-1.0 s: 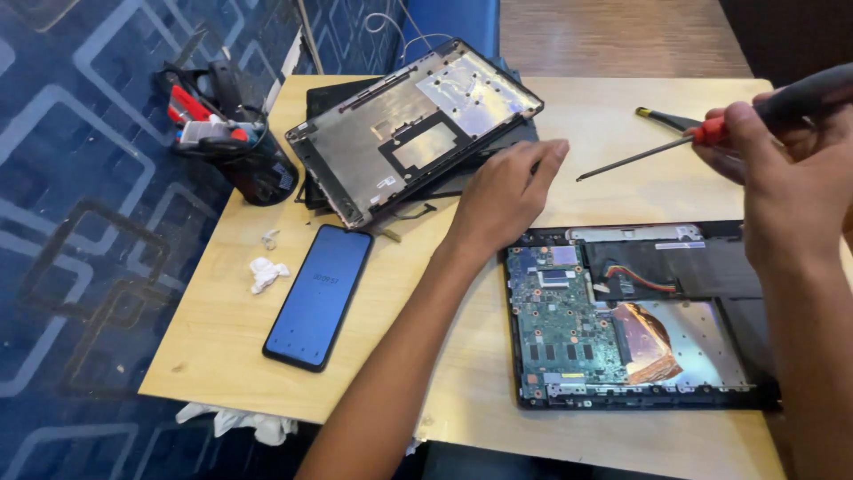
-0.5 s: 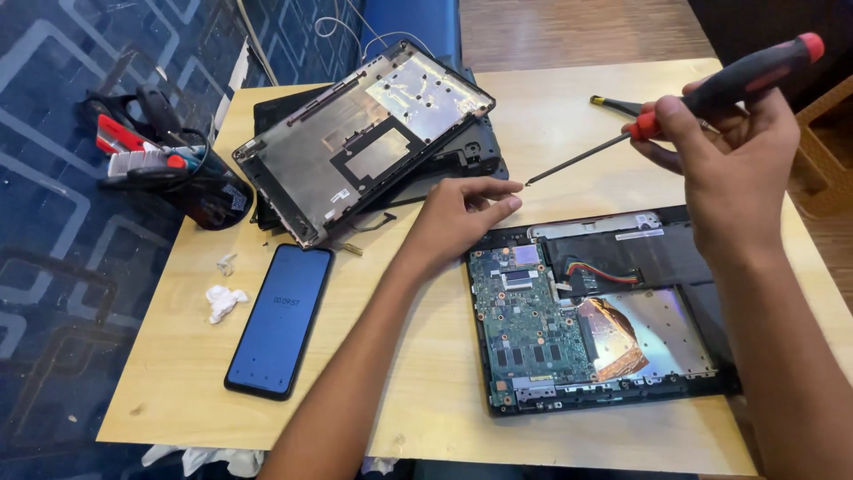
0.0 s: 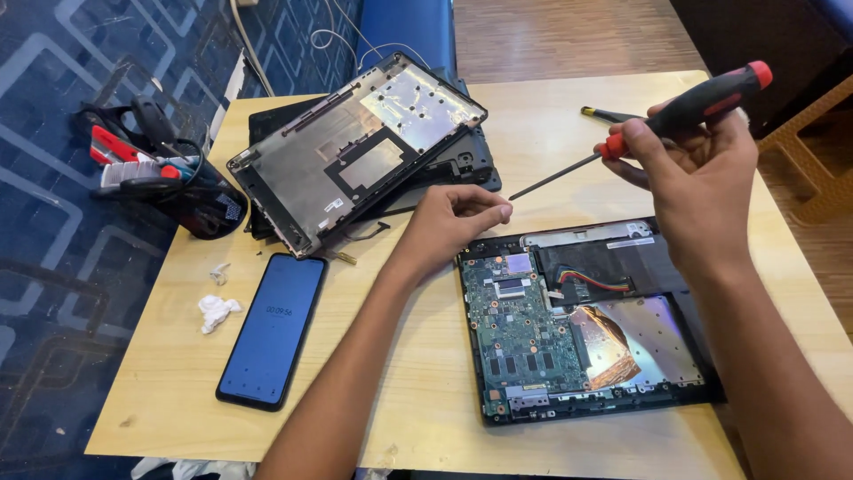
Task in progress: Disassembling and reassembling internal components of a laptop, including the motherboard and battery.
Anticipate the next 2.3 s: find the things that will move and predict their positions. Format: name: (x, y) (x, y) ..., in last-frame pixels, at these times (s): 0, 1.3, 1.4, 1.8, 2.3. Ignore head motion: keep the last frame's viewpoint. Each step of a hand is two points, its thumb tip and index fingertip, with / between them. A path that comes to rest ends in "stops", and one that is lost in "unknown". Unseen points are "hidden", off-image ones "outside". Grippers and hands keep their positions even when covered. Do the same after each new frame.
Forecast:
red and black screwdriver: (648, 131) (624, 142) stops
tiny screw: (509, 200) (497, 209) stops
left hand: (512, 212)/(511, 212) (492, 214)/(489, 215) (494, 215)/(490, 214) (496, 217)/(492, 215) (501, 219)/(496, 218)
right hand: (630, 122)/(659, 109) (593, 146)/(628, 127) (588, 147)/(623, 131) (586, 150)/(619, 135) (592, 150)/(627, 128)

